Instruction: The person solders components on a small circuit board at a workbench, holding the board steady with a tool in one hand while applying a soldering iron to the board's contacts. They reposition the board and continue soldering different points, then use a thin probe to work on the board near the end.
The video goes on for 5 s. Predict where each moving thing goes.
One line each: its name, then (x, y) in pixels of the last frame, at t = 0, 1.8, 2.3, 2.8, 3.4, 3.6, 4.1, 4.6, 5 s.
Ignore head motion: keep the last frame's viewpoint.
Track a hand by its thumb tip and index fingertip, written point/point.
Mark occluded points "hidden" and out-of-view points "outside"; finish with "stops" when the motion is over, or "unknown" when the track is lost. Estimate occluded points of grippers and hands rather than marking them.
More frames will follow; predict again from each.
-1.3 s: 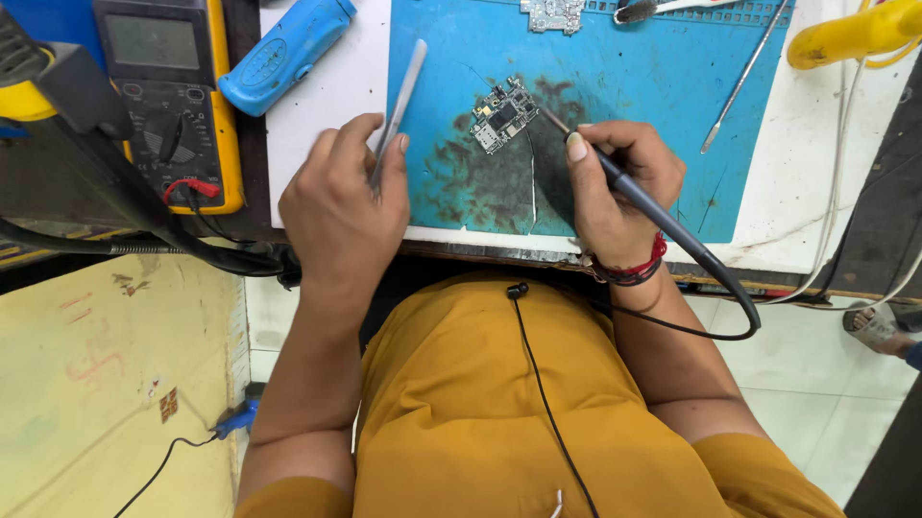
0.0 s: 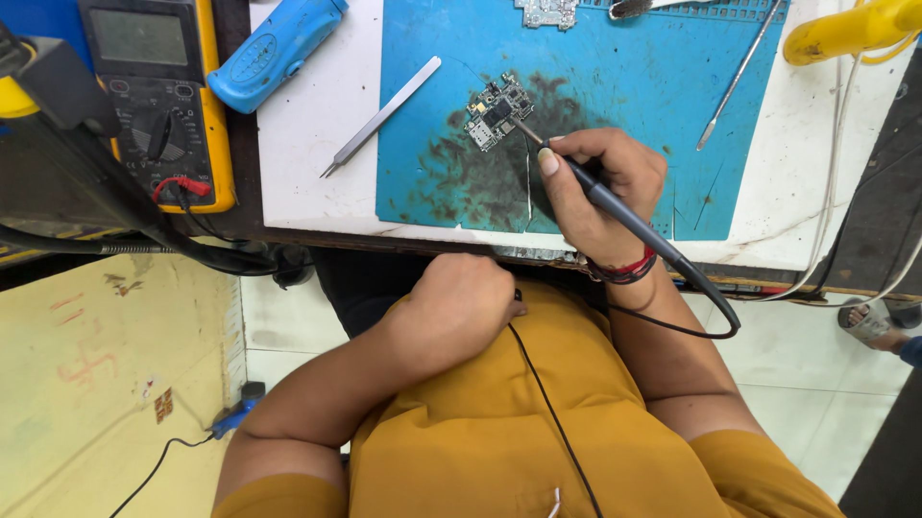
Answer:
grey-handled soldering iron: (608, 201) (628, 196) (618, 193) (558, 163) (544, 155) (535, 166) (515, 175) (543, 162) (567, 176)
metal tweezers: (382, 117) (382, 117) (382, 117) (382, 117) (405, 103) (396, 101) (371, 138) (363, 154) (366, 151)
small dark circuit board: (498, 112) (498, 112) (498, 112) (498, 112) (498, 136) (492, 145) (485, 145) (503, 124) (494, 125)
right hand: (550, 151)/(561, 147) (573, 145)/(586, 147) (569, 143)/(578, 139) (533, 149)/(538, 72) (505, 163)/(527, 96) (512, 169)/(516, 113) (485, 176)/(494, 108) (522, 164)/(525, 110) (524, 162)/(559, 100)

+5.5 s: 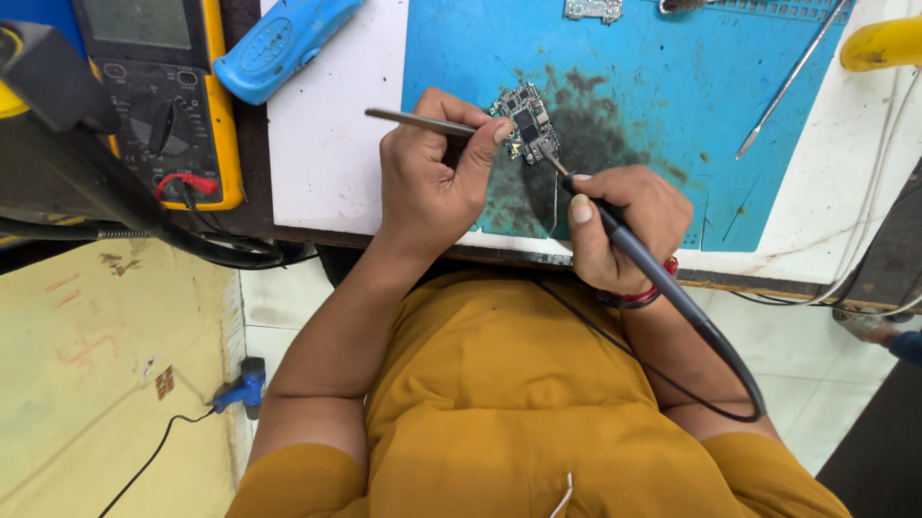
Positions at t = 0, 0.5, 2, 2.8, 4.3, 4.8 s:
grey-handled soldering iron: (634, 248) (623, 228) (623, 237) stops
right hand: (583, 193)/(589, 187) (569, 182)/(577, 184) (568, 187)/(578, 188) (570, 189)/(580, 190) (566, 190)/(576, 188) (573, 173)/(574, 161)

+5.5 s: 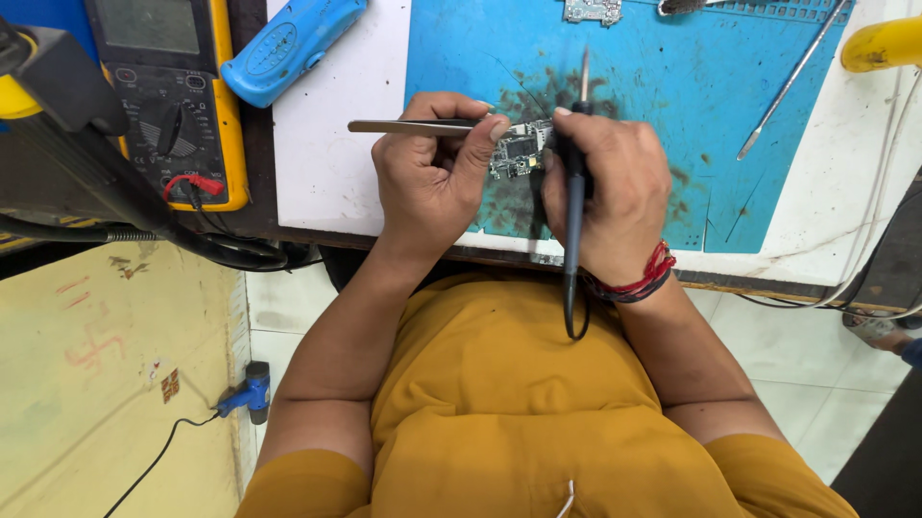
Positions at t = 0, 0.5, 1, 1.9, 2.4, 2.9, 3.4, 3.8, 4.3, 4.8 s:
grey-handled soldering iron: (576, 173) (629, 179) (651, 220) (643, 220) (643, 220) (641, 222) stops
metal tweezers: (426, 128) (444, 129) (459, 132) stops
left hand: (500, 122)/(481, 117) (513, 127)/(498, 129) (518, 133)/(499, 136) stops
right hand: (559, 155)/(562, 115) (595, 144)/(630, 109) (598, 177)/(599, 179) (589, 173)/(595, 180) (587, 177)/(595, 181) stops

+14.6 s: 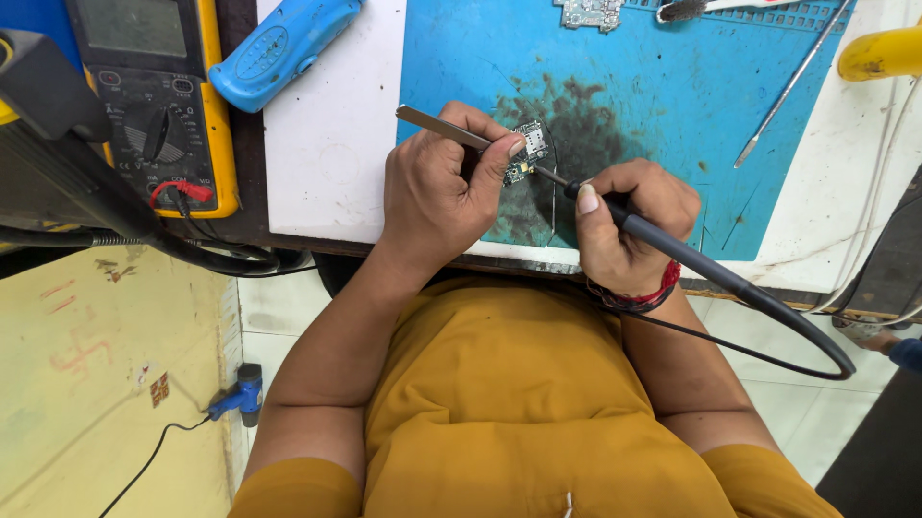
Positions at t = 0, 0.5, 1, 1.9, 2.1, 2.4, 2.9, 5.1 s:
grey-handled soldering iron: (645, 230) (645, 230) (646, 229) (646, 230) (646, 230) (649, 232) (650, 233) (568, 192)
right hand: (588, 185)/(597, 195) (588, 185)/(596, 195) (588, 184)/(598, 195) (587, 185)/(597, 195) (588, 185)/(597, 193) (591, 186)/(601, 197) (591, 187)/(600, 196) (518, 181)/(543, 141)

